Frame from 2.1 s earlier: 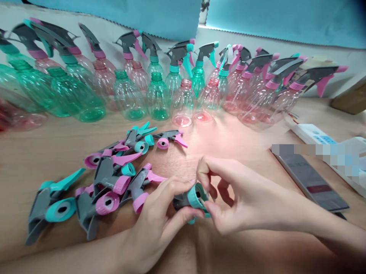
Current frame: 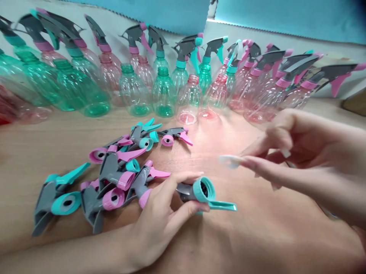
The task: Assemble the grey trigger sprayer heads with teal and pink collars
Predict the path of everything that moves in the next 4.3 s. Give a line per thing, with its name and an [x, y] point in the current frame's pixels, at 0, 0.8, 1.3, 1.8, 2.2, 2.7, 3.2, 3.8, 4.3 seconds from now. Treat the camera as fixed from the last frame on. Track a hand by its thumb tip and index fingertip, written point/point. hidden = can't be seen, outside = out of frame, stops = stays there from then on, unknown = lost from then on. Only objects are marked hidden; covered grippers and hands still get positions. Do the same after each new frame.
grey sprayer head with teal collar: [197, 192] [196, 196] [199, 196] [197, 195] [196, 192] [198, 198] [202, 204] stops
white ring gasket: hidden [206, 198] [209, 196] [206, 193] [202, 189] [207, 197] [209, 204] stops
left hand: [201, 202]/[201, 178] [194, 202]/[205, 186] [194, 203]/[203, 188] [195, 202]/[207, 187] [202, 200]/[205, 186] [196, 205]/[209, 192] [200, 210]/[213, 206] stops

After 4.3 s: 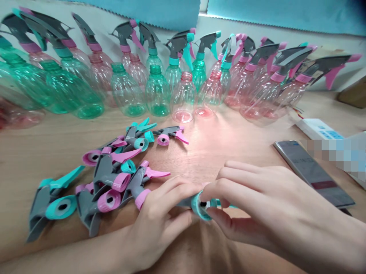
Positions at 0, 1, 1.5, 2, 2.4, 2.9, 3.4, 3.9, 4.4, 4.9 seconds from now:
grey sprayer head with teal collar: [197, 205] [197, 206] [200, 206] [202, 210] [202, 206] [202, 207] [249, 150] [242, 149] [252, 152] [252, 152]
grey sprayer head with pink collar: [170, 135] [170, 135] [170, 135] [170, 135] [170, 135] [170, 135] [170, 135] [170, 135] [161, 138] [167, 136]
white ring gasket: [203, 205] [205, 209] [207, 206] [208, 210] [207, 205] [205, 205] [250, 149] hidden hidden hidden
left hand: [195, 206]/[209, 202] [200, 213]/[211, 206] [199, 211]/[215, 189] [201, 214]/[217, 188] [202, 211]/[216, 204] [196, 210]/[201, 178] [199, 204]/[206, 187] [202, 214]/[212, 214] [204, 224]/[215, 226] [204, 225]/[213, 226]
right hand: [212, 208]/[211, 210] [217, 213]/[210, 212] [223, 212]/[229, 227] [219, 213]/[218, 221] [217, 215]/[213, 216] [216, 249]/[204, 203] [245, 156]/[242, 146] [229, 156]/[231, 149] [183, 146]/[172, 144] [183, 141]/[175, 146]

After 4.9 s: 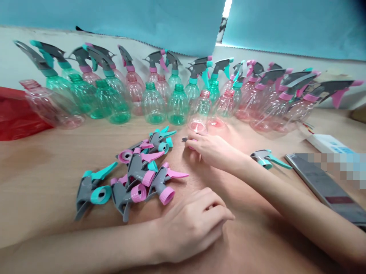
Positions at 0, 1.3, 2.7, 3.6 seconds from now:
grey sprayer head with pink collar: [188, 140] [206, 257] [207, 182] [211, 193]
left hand: [223, 218]/[230, 221] [228, 218]/[227, 203] [222, 196]/[225, 181] [214, 191]/[221, 179]
right hand: [201, 146]/[192, 151] [236, 186]/[238, 196] [225, 177]/[233, 185] [225, 153]/[220, 155]

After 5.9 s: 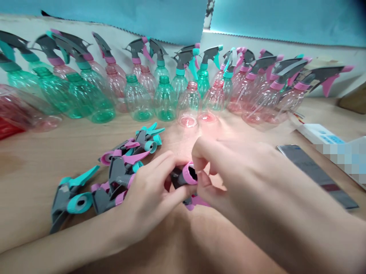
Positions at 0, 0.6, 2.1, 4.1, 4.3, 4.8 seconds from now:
grey sprayer head with pink collar: [185, 180] [192, 183] [190, 186] [196, 196] [194, 183] [200, 197]
white ring gasket: hidden [195, 176] [197, 180] [201, 188] [196, 177] [205, 192]
left hand: [187, 179]/[192, 173] [196, 185]/[197, 171] [203, 190]/[200, 180] [203, 199]/[205, 189] [194, 185]/[199, 170] [203, 200]/[201, 171]

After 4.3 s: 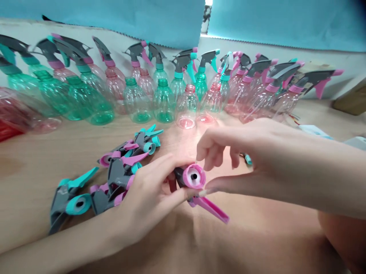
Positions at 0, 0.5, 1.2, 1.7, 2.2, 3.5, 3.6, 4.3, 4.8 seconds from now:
grey sprayer head with pink collar: [191, 183] [197, 196] [284, 172] [258, 176] hidden [258, 169] stops
grey sprayer head with pink collar: [148, 176] [148, 176] [148, 176] [148, 176] [151, 182] [196, 196] [196, 195] [184, 188] [184, 185]
white ring gasket: [194, 177] [202, 191] [281, 170] hidden hidden hidden hidden hidden hidden
left hand: [191, 185]/[196, 170] [200, 199]/[198, 171] [204, 230]/[218, 203] [203, 227]/[211, 227] [150, 209]/[156, 203] [196, 208]/[204, 208] [197, 209]/[206, 207] [189, 198]/[193, 196] [193, 195]/[192, 181]
right hand: [205, 187]/[208, 173] [197, 214]/[207, 191] [277, 181]/[270, 176] [261, 178]/[260, 178] [236, 175]/[221, 166] [205, 197]/[210, 202] [205, 198]/[210, 200] [199, 194]/[202, 192] [202, 194]/[213, 203]

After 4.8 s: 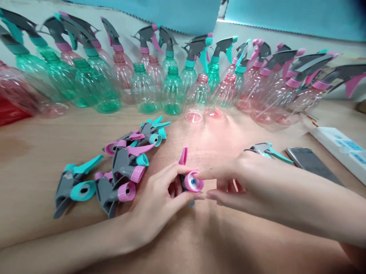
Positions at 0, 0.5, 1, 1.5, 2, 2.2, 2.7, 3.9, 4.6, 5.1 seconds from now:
grey sprayer head with pink collar: [189, 180] [183, 175] [188, 180] [189, 182] [190, 184] [192, 185] [188, 175] [185, 171] [189, 176] [189, 177]
white ring gasket: [194, 182] [187, 177] [193, 182] [193, 184] [195, 187] [196, 189] [193, 205] [208, 175] [194, 179] [194, 179]
left hand: [198, 192]/[198, 177] [193, 185]/[192, 175] [195, 190]/[196, 177] [200, 193]/[199, 183] [200, 193]/[199, 188] [198, 196]/[199, 193] [195, 186]/[195, 174] [196, 181]/[193, 167] [198, 187]/[199, 173] [198, 189]/[199, 173]
right hand: [210, 192]/[221, 202] [200, 190]/[201, 210] [199, 186]/[192, 194] [204, 189]/[193, 188] [200, 192]/[196, 194] [201, 190]/[199, 192] [207, 193]/[211, 198] [212, 178]/[206, 175] [207, 170]/[203, 175] [207, 177]/[195, 172]

